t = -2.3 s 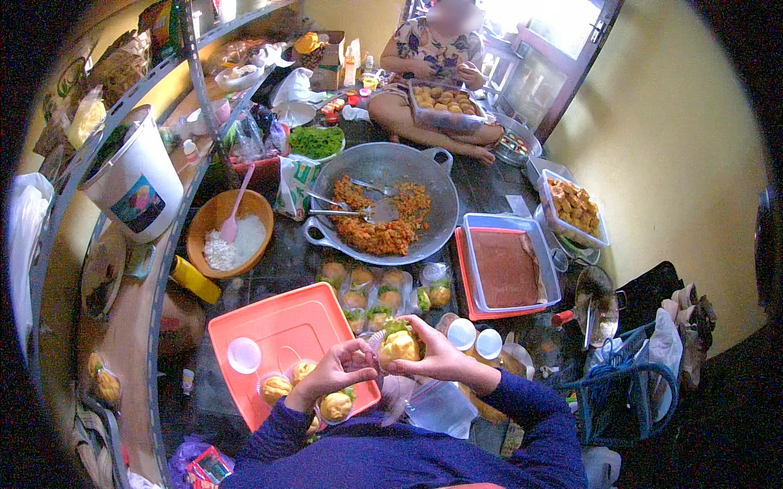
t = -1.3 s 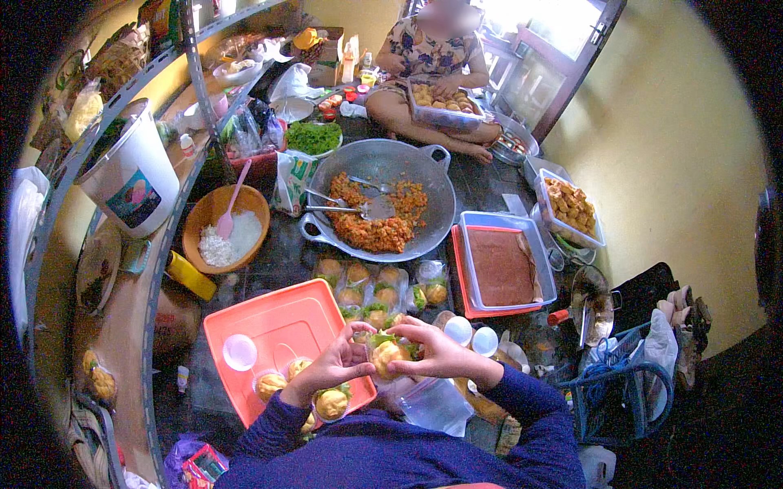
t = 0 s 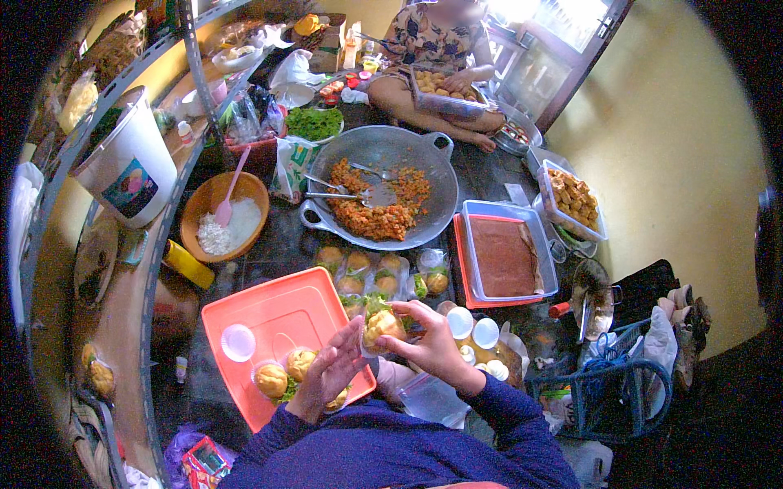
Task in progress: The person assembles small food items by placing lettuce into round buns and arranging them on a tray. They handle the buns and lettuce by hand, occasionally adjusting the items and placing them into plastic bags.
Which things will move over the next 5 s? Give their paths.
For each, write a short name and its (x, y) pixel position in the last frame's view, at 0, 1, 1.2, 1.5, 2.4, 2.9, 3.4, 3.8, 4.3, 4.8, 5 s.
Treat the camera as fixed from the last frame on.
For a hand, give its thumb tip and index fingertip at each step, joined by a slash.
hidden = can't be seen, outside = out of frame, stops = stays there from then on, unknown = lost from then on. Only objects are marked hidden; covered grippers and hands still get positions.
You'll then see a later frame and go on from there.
round bun with lettuce in paper cup: (383, 328) (373, 328) (378, 310) (370, 305) (345, 323) (354, 327) (356, 333) (337, 336) (331, 329) (447, 265) (451, 276)
small clear plastic bag: (378, 333) (371, 331) (376, 314) (369, 309) (343, 320) (351, 325) (355, 332) (336, 334) (331, 327) (445, 263) (450, 274)
left hand: (333, 349)/(359, 321) (312, 321)/(364, 301) (307, 306)/(366, 283) (312, 301)/(362, 286) (318, 323)/(342, 295) (338, 330)/(349, 302) (334, 340)/(358, 309) (313, 342)/(342, 309) (331, 345)/(332, 315) (331, 343)/(339, 328) (332, 340)/(341, 327)
right hand: (380, 342)/(390, 308) (385, 331)/(399, 323) (395, 300)/(405, 301) (387, 287)/(392, 286) (357, 319)/(369, 306) (367, 319)/(378, 313) (368, 320)/(380, 312) (350, 322)/(357, 315) (347, 316)/(356, 314) (448, 258)/(455, 252) (462, 271)/(467, 264)

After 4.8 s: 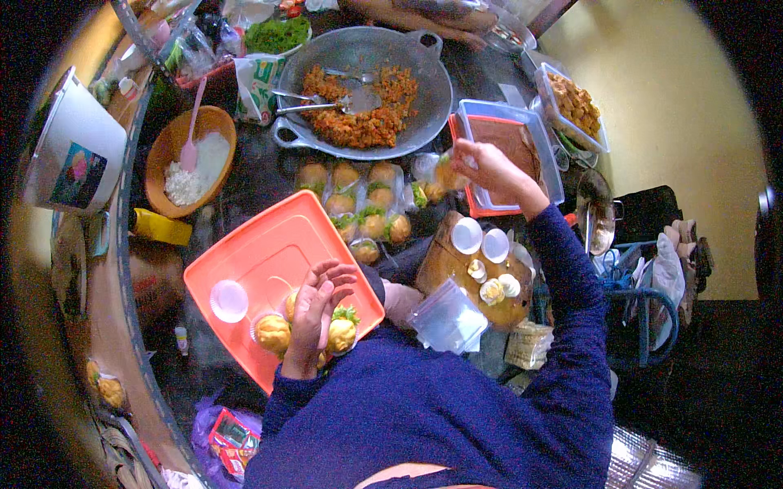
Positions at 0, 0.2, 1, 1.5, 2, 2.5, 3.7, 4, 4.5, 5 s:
round bun with lettuce in paper cup: (450, 172) (455, 184) (436, 188) stops
small clear plastic bag: (448, 170) (453, 182) (435, 185) stops
stack of clear plastic bags: (448, 319) (448, 319) (448, 319) (448, 319) (448, 327) (465, 315) (448, 323) (448, 324) (449, 325) (447, 332)
left hand: (330, 281)/(336, 260) (330, 277)/(338, 259) (349, 306)/(351, 288) (373, 348)/(375, 328) (371, 334)/(371, 312) (414, 320)/(423, 304) (424, 326)/(427, 298) (421, 329)/(427, 300) (426, 319)/(426, 286) (427, 313)/(436, 298)
right hand: (451, 165)/(457, 157) (466, 178)/(471, 170) (466, 179)/(460, 173) (435, 320)/(423, 298) (428, 307)/(427, 301) (503, 326)/(504, 321) (465, 335)/(460, 332) (468, 335)/(465, 335) (468, 335)/(469, 334) (476, 330)/(472, 326)

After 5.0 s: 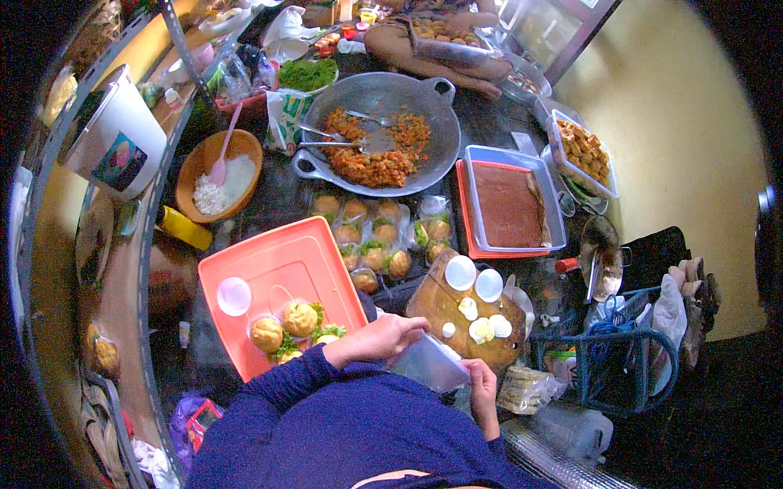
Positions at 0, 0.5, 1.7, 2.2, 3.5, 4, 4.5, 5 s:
stack of clear plastic bags: (431, 362) (438, 333) (455, 355) (496, 319) (405, 367) stops
small clear plastic bag: hidden hidden hidden (463, 296) (384, 369) (350, 361) (326, 380) (254, 349)
left hand: (414, 342)/(425, 330) (421, 345)/(429, 318) (432, 349)/(426, 346) (455, 298)/(454, 293) (372, 364)/(374, 361) (346, 356)/(344, 357) (318, 347)/(344, 326) (231, 331)/(240, 325)
right hand: (462, 366)/(459, 361) (476, 345)/(474, 335) (476, 370)/(484, 357) (510, 344)/(523, 330) (391, 364)/(395, 354) (361, 350)/(359, 343) (334, 364)/(333, 355) (318, 329)/(300, 288)

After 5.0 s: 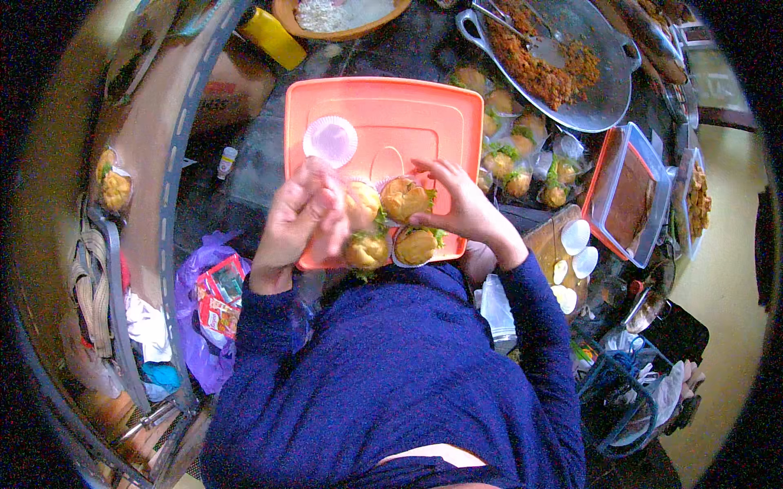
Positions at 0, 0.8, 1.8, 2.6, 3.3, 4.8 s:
small clear plastic bag: (349, 232) (377, 234) (402, 204) (405, 210) (416, 239) (415, 235)
round bun with lettuce in paper cup: (405, 199) (408, 209) (464, 158) (460, 176) (483, 163) (477, 171)
left hand: (324, 198)/(337, 190) (387, 191)/(389, 185) (428, 176)/(422, 178) (432, 190)/(432, 175) (428, 219)/(430, 213) (435, 205)/(421, 203)
right hand: (417, 219)/(416, 162) (402, 228)/(407, 184) (468, 154)/(462, 127) (464, 185)/(446, 143) (483, 163)/(471, 139) (480, 172)/(472, 148)

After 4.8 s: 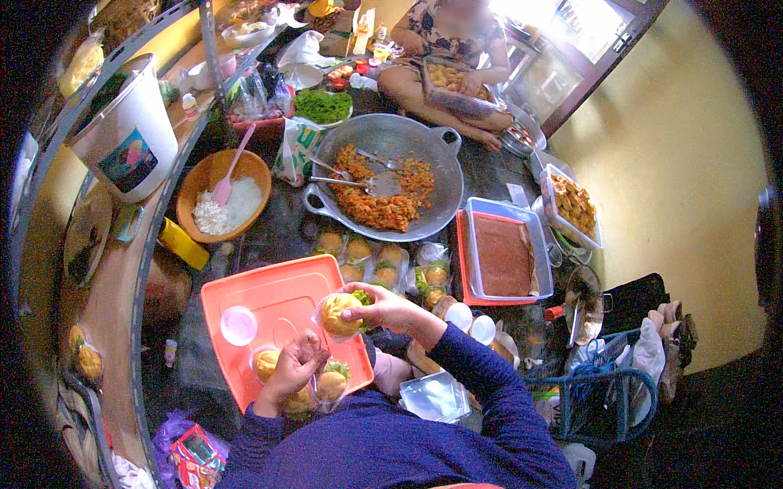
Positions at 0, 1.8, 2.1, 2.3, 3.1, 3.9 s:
small clear plastic bag: (321, 377) (319, 356) (325, 356) (329, 354) (324, 344) (336, 300)
round bun with lettuce in paper cup: (341, 314) (344, 338) (346, 341) (343, 342) (328, 339) (338, 291)
left hand: (325, 350)/(316, 352) (338, 362)/(327, 340) (342, 364)/(327, 339) (345, 364)/(326, 338) (331, 343)/(322, 321) (297, 312)/(318, 281)
right hand: (343, 314)/(337, 298) (347, 348)/(328, 324) (345, 359)/(330, 330) (343, 361)/(329, 327) (331, 359)/(318, 311) (346, 298)/(360, 264)

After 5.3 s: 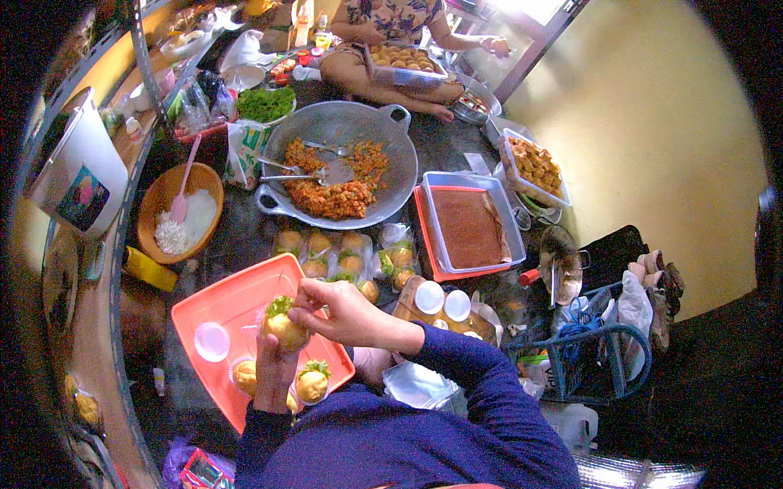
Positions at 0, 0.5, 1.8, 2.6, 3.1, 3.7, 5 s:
left hand: (269, 335)/(282, 301) (273, 330)/(283, 303) (263, 336)/(269, 310) (266, 337)/(270, 310) (268, 340)/(271, 310) (264, 339)/(269, 314) (267, 344)/(270, 317)
right hand: (292, 313)/(305, 305) (324, 284)/(318, 274) (510, 104)/(518, 81) (498, 112)/(509, 88) (509, 79)/(504, 56) (501, 88)/(509, 61) (552, 21)/(549, 16)

